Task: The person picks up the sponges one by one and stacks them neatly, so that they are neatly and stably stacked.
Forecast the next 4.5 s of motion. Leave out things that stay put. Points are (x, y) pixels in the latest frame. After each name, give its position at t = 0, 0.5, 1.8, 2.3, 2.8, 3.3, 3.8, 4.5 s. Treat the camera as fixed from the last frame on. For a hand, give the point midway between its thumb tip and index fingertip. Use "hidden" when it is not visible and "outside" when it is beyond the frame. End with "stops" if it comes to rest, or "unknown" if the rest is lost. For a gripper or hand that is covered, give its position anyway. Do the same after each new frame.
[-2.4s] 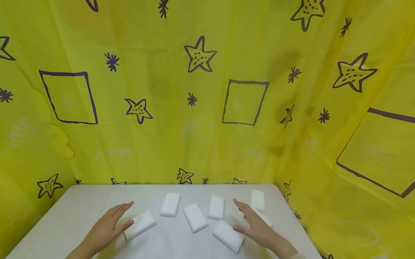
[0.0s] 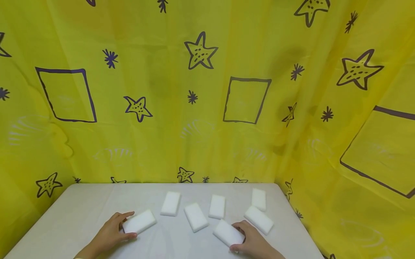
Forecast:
white rectangular sponge: (139, 223) (139, 224) (140, 225) (142, 225) (145, 227) (149, 229) (153, 231) (158, 236)
left hand: (138, 226) (138, 226) (138, 228) (140, 229) (143, 230) (148, 232) (153, 234) (157, 238)

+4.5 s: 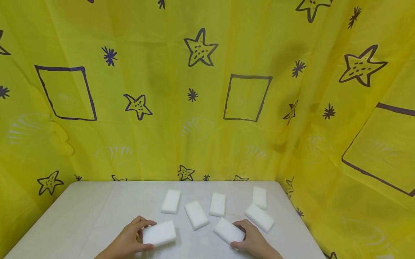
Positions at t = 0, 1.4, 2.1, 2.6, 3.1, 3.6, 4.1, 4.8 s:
white rectangular sponge: (159, 234) (169, 243) (176, 243) (179, 243) (182, 242) stops
left hand: (158, 236) (168, 244) (175, 243) (178, 244) (182, 243) stops

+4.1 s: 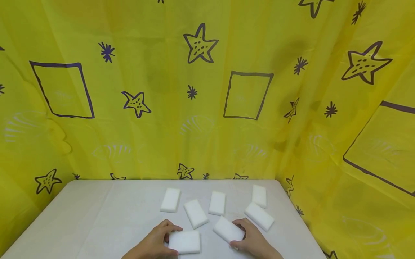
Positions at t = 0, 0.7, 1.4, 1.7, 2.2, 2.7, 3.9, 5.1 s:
white rectangular sponge: (228, 231) (228, 231) (228, 231) (228, 231) (228, 231) (227, 232) (217, 233) (204, 233)
right hand: (234, 235) (233, 234) (234, 235) (234, 236) (235, 236) (233, 236) (222, 236) (211, 236)

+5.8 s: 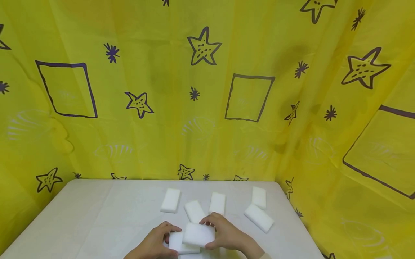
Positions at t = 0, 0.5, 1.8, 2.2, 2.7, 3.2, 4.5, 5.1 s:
white rectangular sponge: (199, 235) (196, 237) (189, 239) (188, 239) stops
right hand: (205, 237) (202, 238) (195, 240) (194, 240) (192, 241) (191, 241) (191, 241) (197, 215)

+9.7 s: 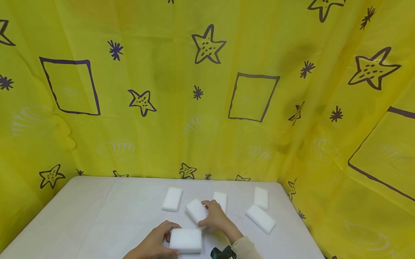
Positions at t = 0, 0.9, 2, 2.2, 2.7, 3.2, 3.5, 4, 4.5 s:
white rectangular sponge: (197, 212) (199, 213) (199, 215) (198, 216) (197, 220) (194, 225) (192, 227) (190, 231) (188, 234)
right hand: (203, 215) (206, 217) (205, 219) (205, 221) (203, 225) (201, 229) (200, 231) (198, 234) (196, 237)

